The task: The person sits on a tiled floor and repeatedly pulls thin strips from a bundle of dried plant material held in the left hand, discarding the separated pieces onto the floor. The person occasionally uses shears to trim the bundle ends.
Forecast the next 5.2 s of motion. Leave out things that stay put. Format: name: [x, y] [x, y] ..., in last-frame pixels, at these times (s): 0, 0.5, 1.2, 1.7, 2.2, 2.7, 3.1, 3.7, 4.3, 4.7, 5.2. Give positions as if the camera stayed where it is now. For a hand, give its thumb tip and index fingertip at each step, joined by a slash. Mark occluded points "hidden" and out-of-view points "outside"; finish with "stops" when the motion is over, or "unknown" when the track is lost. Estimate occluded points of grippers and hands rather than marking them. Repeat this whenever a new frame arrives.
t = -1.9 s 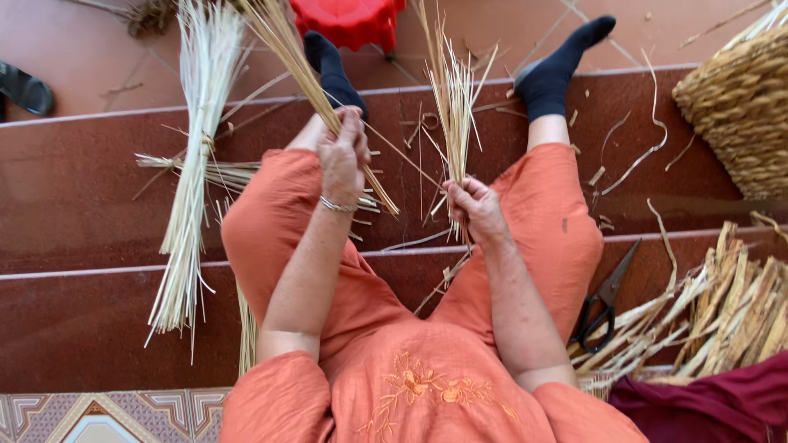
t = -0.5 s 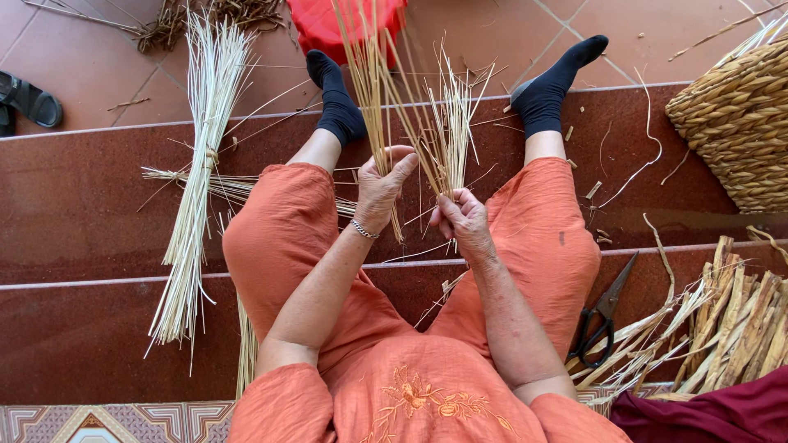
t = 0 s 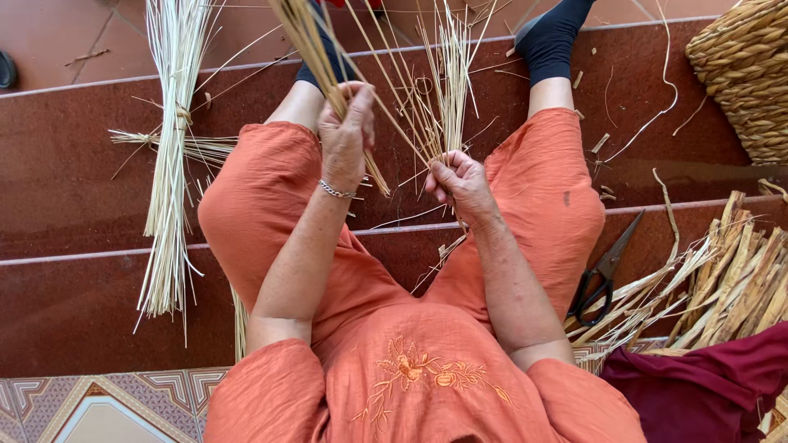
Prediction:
bundle of long tan dried strips: [327, 81] [319, 77] [361, 83] [282, 65] [323, 72] [307, 58] [365, 73] [351, 70] [281, 64] [301, 62] [340, 48]
small bunch of thin tan strips: [411, 98] [444, 89] [410, 86] [487, 89] [465, 74] [413, 70] [449, 65] [483, 74] [514, 82] [503, 61] [415, 54]
left hand: [367, 94]/[372, 99] [354, 88]/[370, 97] [397, 109]/[402, 110] [317, 79]/[332, 88] [366, 102]/[377, 109] [349, 91]/[366, 94] [393, 105]/[397, 108] [379, 97]/[397, 115] [346, 93]/[366, 90] [381, 116]/[399, 115] [379, 85]/[379, 74]
right hand: [437, 162]/[435, 166] [455, 147]/[451, 152] [430, 161]/[429, 161] [453, 147]/[451, 151] [442, 148]/[434, 152] [433, 152]/[427, 149] [426, 156]/[420, 157] [431, 155]/[415, 157] [450, 146]/[428, 142] [436, 150]/[415, 147] [416, 165]/[397, 173]

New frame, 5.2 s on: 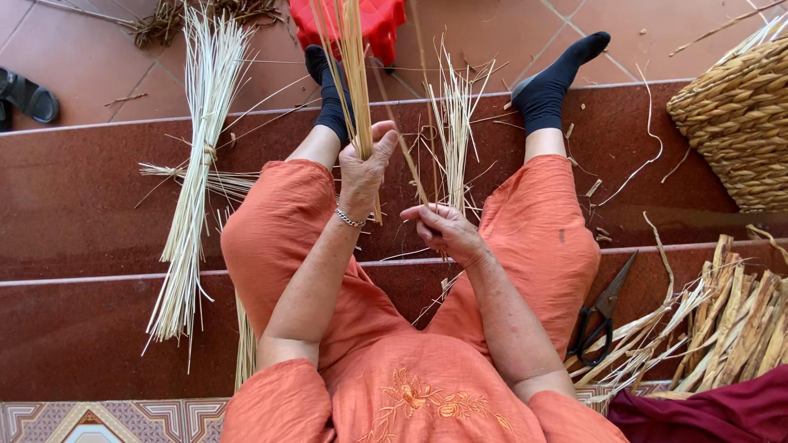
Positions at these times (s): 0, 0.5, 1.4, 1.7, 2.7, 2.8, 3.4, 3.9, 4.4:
bundle of long tan dried strips: [359, 105] [310, 107] [290, 107] [316, 107] [370, 123] [371, 118] [297, 116] [309, 133] [306, 121]
small bunch of thin tan strips: [425, 111] [454, 110] [507, 108] [504, 99] hidden hidden hidden hidden hidden
left hand: [392, 136]/[393, 127] [354, 123]/[364, 121] [338, 124]/[346, 121] [367, 136]/[375, 125] [406, 162]/[412, 160] [410, 162]/[415, 158] [332, 129]/[342, 132] [334, 138]/[351, 141] [339, 143]/[356, 148]
right hand: [424, 207]/[405, 214] [439, 200]/[427, 200] [448, 197]/[441, 198] [443, 196]/[438, 197] [456, 185]/[451, 170] [445, 190]/[442, 173] [451, 190]/[448, 175] [426, 183]/[429, 183] [414, 195]/[415, 197]

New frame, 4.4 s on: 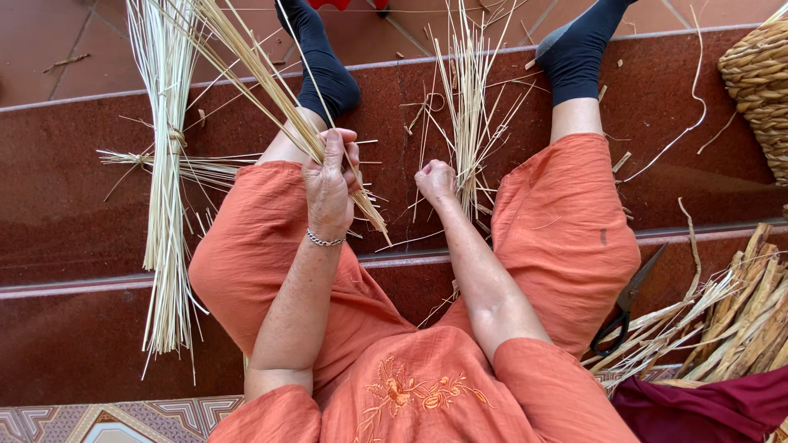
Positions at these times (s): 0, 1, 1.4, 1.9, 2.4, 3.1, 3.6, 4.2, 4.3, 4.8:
bundle of long tan dried strips: [288, 111] [329, 97] [328, 106] [331, 104] [333, 105] [337, 109] [325, 110] [298, 89] [282, 86] [289, 85]
small bunch of thin tan strips: hidden hidden hidden hidden hidden [487, 113] [473, 124] [423, 104] [409, 104] [414, 121]
left hand: [331, 134]/[351, 140] [372, 147]/[380, 153] [367, 146]/[378, 151] [367, 145]/[377, 151] [369, 142]/[381, 150] [371, 142]/[383, 149] [359, 137]/[373, 144] [349, 128]/[366, 133] [343, 124]/[360, 125] [345, 111]/[352, 115]
right hand: [417, 171]/[418, 173] [433, 144]/[431, 146] [464, 158]/[469, 162] [451, 167]/[454, 155] [451, 151]/[453, 147] [455, 143]/[450, 140] [431, 151]/[429, 145] [432, 154]/[427, 150] [429, 157]/[426, 153] [434, 169]/[427, 166]

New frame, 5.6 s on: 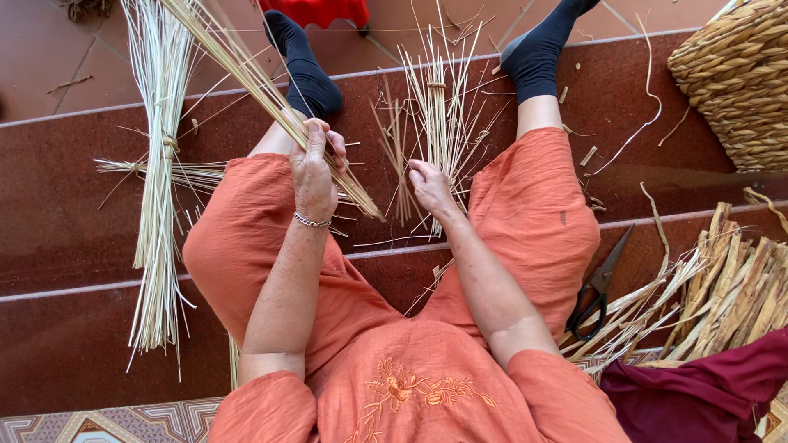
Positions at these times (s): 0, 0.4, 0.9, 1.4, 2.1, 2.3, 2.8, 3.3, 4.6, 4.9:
bundle of long tan dried strips: [276, 106] [283, 111] [299, 113] [351, 110] [317, 112] [318, 106] [316, 98] [319, 97] [327, 109] [339, 109]
small bunch of thin tan strips: [396, 154] [391, 171] stops
single long tan strip: hidden hidden hidden hidden hidden hidden [480, 75] [485, 75] [425, 92] [385, 99]
left hand: [312, 121]/[328, 129] [320, 126]/[333, 131] [333, 132]/[350, 135] [382, 149]/[385, 149] [346, 134]/[364, 145] [348, 134]/[366, 144] [350, 132]/[367, 145] [354, 132]/[370, 139] [368, 133]/[370, 135] [377, 138]/[382, 139]
right hand: [410, 165]/[407, 152] [422, 158]/[423, 154] [422, 147]/[424, 145] [386, 174]/[384, 176] [439, 173]/[438, 177] [435, 167]/[436, 168] [433, 154]/[432, 158] [434, 144]/[430, 140] [418, 161]/[416, 158] [400, 180]/[399, 182]

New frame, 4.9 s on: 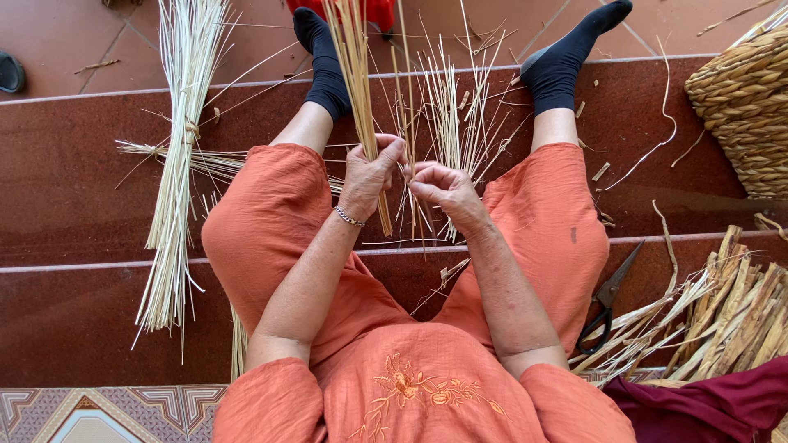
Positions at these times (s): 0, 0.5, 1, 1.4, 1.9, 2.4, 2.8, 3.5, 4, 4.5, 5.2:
bundle of long tan dried strips: [362, 111] [371, 108] [350, 111] [327, 111] [319, 100] [311, 85] [333, 101] [320, 107] [331, 103] [355, 96] [383, 102]
single long tan strip: [408, 105] [402, 96] [389, 110] [366, 111] [347, 102] [321, 76] [356, 93] hidden hidden hidden hidden
left hand: [397, 142]/[401, 143] [411, 154]/[412, 151] [392, 139]/[395, 134] [374, 128]/[375, 123] [366, 122]/[374, 122] [354, 111]/[371, 119] [389, 143]/[399, 139] [359, 135]/[373, 133] [372, 135]/[382, 138] [397, 140]/[398, 136] [413, 154]/[415, 157]
right hand: [416, 185]/[415, 186] [415, 178]/[416, 175] [441, 171]/[437, 162] [415, 208]/[414, 192] [406, 186]/[413, 182] [444, 158]/[409, 164] [448, 164]/[407, 159] [436, 186]/[446, 188] [442, 175]/[446, 178] [436, 178]/[435, 176] [443, 169]/[426, 174]

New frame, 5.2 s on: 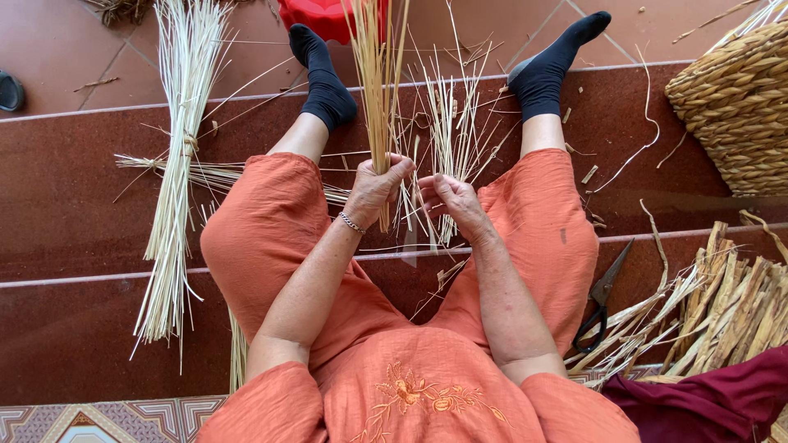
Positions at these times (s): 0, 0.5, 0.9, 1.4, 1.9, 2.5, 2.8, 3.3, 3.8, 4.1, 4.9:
bundle of long tan dried strips: [377, 113] [383, 119] [377, 120] [348, 124] [332, 126] [330, 105] [370, 100] [359, 97] [343, 101] [336, 90] [308, 88]
single flat tan strip: hidden hidden hidden hidden hidden hidden [407, 101] [470, 69] [378, 103] [436, 67] [505, 74]
left hand: [407, 162]/[409, 165] [413, 170]/[415, 168] [404, 164]/[411, 156] [384, 150]/[389, 142] [368, 147]/[377, 145] [365, 139]/[380, 138] [410, 160]/[413, 153] [397, 142]/[401, 144] [390, 138]/[394, 138] [374, 134]/[390, 132] [372, 137]/[373, 140]
right hand: [436, 177]/[420, 183] [427, 189]/[419, 186] [440, 178]/[434, 182] [442, 179]/[435, 169] [416, 210]/[427, 206] [432, 178]/[428, 176] [427, 187]/[420, 183] [440, 165]/[434, 166] [419, 181]/[412, 175] [432, 170]/[429, 165] [454, 157]/[452, 158]

